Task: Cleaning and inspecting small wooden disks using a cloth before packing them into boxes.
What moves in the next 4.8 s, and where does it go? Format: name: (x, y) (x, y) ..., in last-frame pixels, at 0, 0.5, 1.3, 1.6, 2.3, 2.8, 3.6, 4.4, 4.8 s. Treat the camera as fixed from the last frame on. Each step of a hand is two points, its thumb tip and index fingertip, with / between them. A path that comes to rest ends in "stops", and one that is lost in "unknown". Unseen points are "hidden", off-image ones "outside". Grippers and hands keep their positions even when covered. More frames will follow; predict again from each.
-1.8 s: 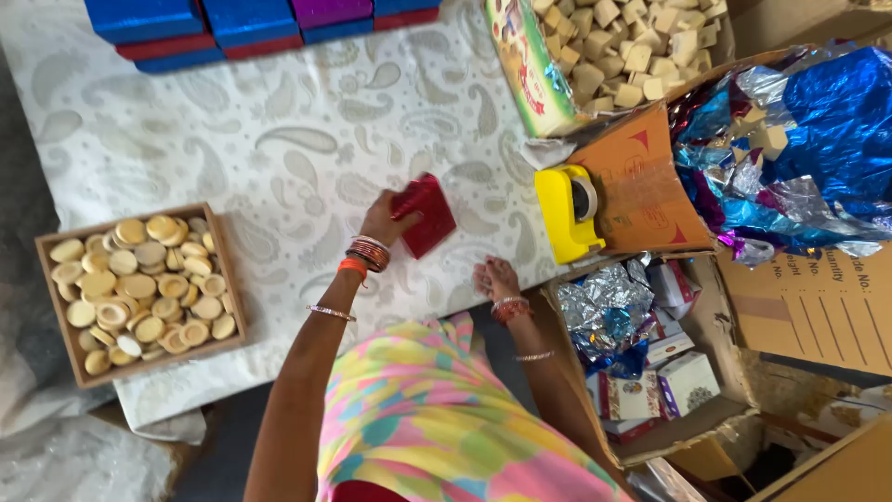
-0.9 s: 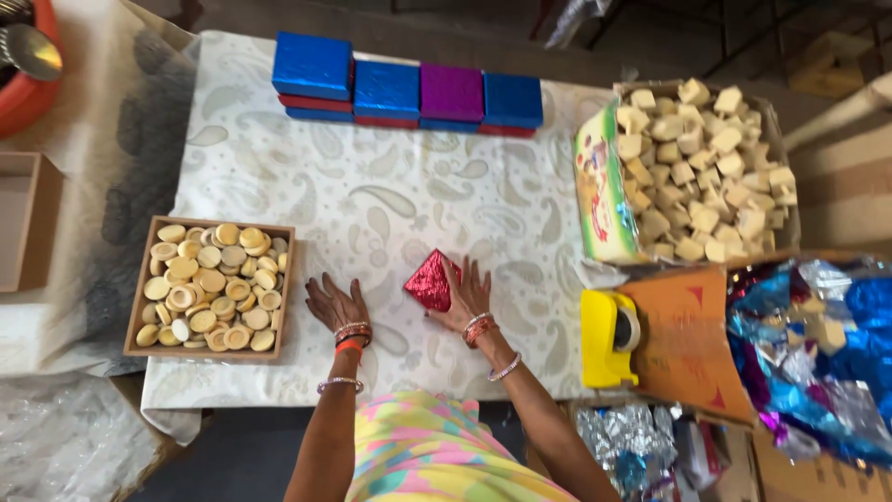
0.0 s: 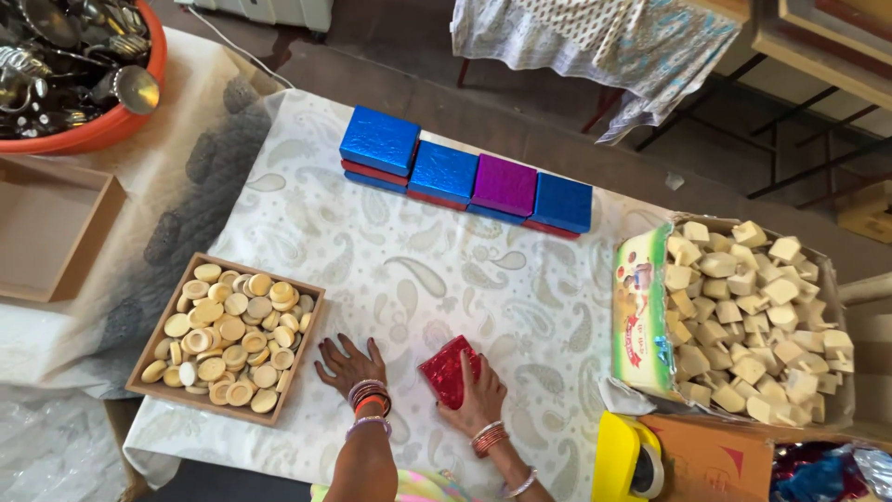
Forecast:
red foil-wrapped box: (452, 372) (477, 307) (462, 301) (475, 234) (447, 162) stops
right hand: (441, 406)/(466, 351) (465, 317)/(497, 280) (451, 336)/(473, 282) (469, 261)/(492, 202) (453, 196)/(441, 137) (450, 202)/(437, 143) (447, 200)/(438, 142) (425, 297)/(431, 266) (463, 238)/(491, 197)

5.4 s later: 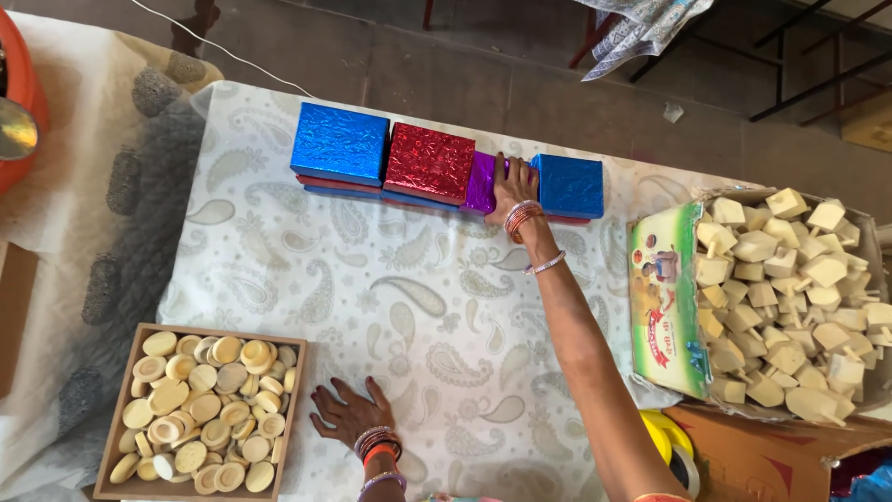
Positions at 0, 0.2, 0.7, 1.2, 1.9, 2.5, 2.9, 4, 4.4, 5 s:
red foil-wrapped box: (429, 163) (429, 163) (429, 163) (428, 154) (406, 329) (414, 324) stops
purple foil-wrapped box: (491, 184) (488, 196) (486, 274) (486, 274) (486, 274) (459, 180) (426, 159) stops
right hand: (488, 223)/(503, 153) (492, 235)/(500, 166) (472, 260)/(469, 233) (434, 202)/(418, 125) (428, 368)/(394, 299) (461, 237)/(448, 141) (426, 207)/(406, 126) (446, 201)/(441, 149) (426, 195)/(440, 141) (426, 193)/(439, 143)

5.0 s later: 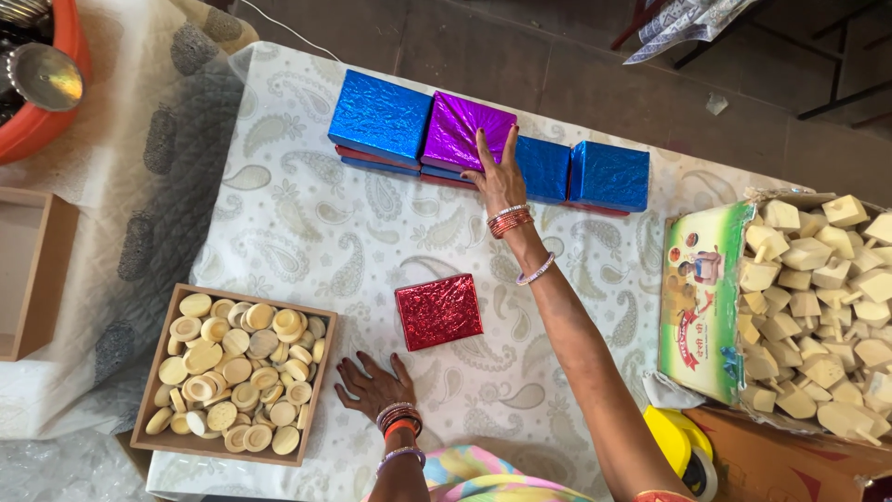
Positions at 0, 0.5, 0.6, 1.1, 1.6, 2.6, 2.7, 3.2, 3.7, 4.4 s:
red foil-wrapped box: (439, 311) (439, 311) (439, 311) (439, 311) (439, 311) (545, 163) (539, 167) (538, 161) (539, 161) (558, 137)
right hand: (462, 176)/(481, 124) (425, 180)/(453, 109) (405, 182)/(392, 116) (435, 148)/(375, 125) (407, 191)/(373, 139) (528, 209)/(527, 120) (525, 206)/(519, 129) (517, 200)/(512, 143) (514, 200)/(510, 141) outside/(376, 457)

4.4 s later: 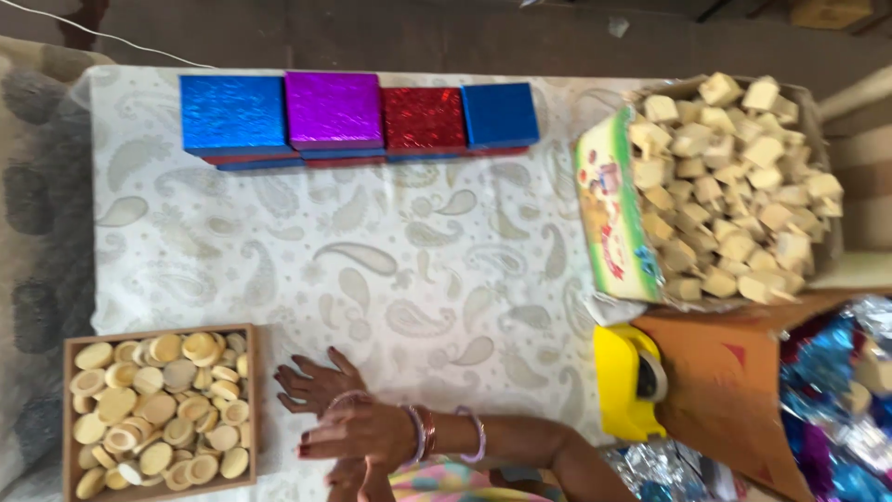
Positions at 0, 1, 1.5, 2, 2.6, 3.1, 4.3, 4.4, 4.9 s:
left hand: (357, 366)/(329, 366) (397, 372)/(362, 334) (336, 396)/(292, 374) (351, 372)/(325, 349) (361, 403)/(334, 357) (346, 391)/(320, 346) (355, 393)/(329, 351) (358, 394)/(331, 351) (365, 397)/(337, 355)
right hand: outside/(306, 454) (636, 500)/(625, 483) unknown

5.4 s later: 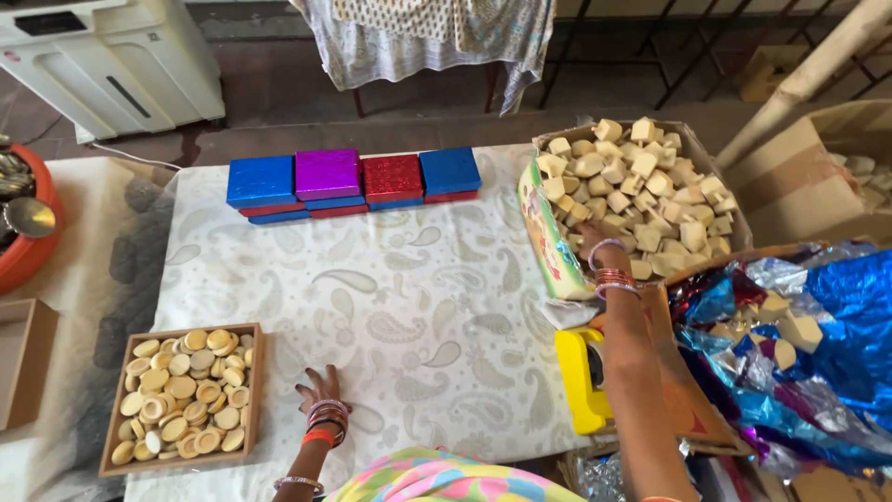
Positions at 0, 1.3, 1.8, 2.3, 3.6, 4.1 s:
small wooden disk: hidden hidden hidden hidden (352, 349) (378, 352)
left hand: (351, 410)/(331, 367) (330, 381)/(317, 359) unknown
right hand: (586, 255)/(576, 229) (454, 377)/(462, 335) (483, 408)/(488, 379) stops

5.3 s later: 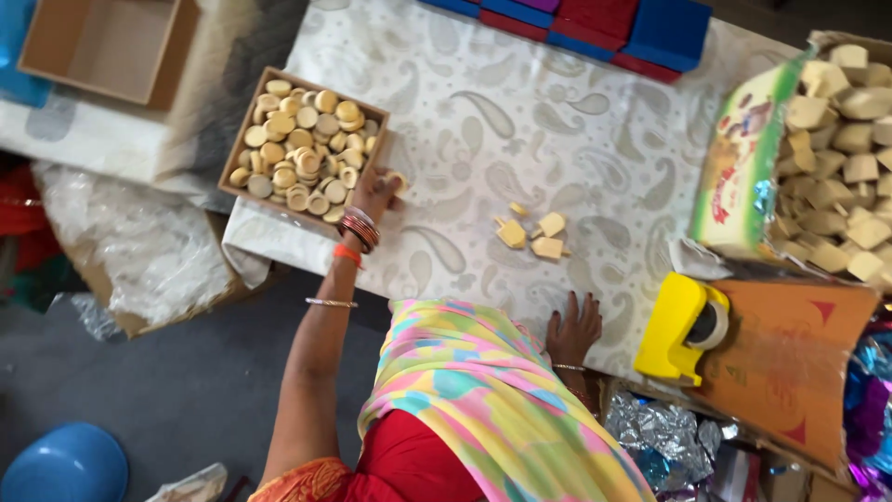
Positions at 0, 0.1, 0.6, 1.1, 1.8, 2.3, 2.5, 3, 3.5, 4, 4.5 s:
small wooden disk: hidden hidden hidden hidden hidden (466, 216) (484, 221) (484, 221) (484, 221) (484, 221) hidden
small white cloth: (698, 261) (698, 261) (698, 261) (698, 261) (698, 261) (698, 261) (698, 261) (704, 268) (626, 235) (524, 243) (486, 245)
left hand: (396, 178)/(391, 174) (359, 158)/(353, 154) (292, 187)/(290, 177) (314, 158)/(300, 130) (336, 114)/(336, 113) (459, 215)/(462, 203) (450, 201)/(449, 187) (443, 228)/(445, 216) (493, 251)/(500, 243) (505, 231)/(522, 247) (470, 221)/(493, 224)
right hand: (554, 314)/(572, 291) (554, 313)/(572, 291) (554, 312)/(571, 290) (574, 299)/(588, 280) (560, 297)/(561, 286) (566, 290)/(567, 279) (604, 287)/(606, 276) (683, 245)/(684, 228) (645, 233)/(654, 235) (508, 281)/(519, 252) (541, 263)/(554, 232)

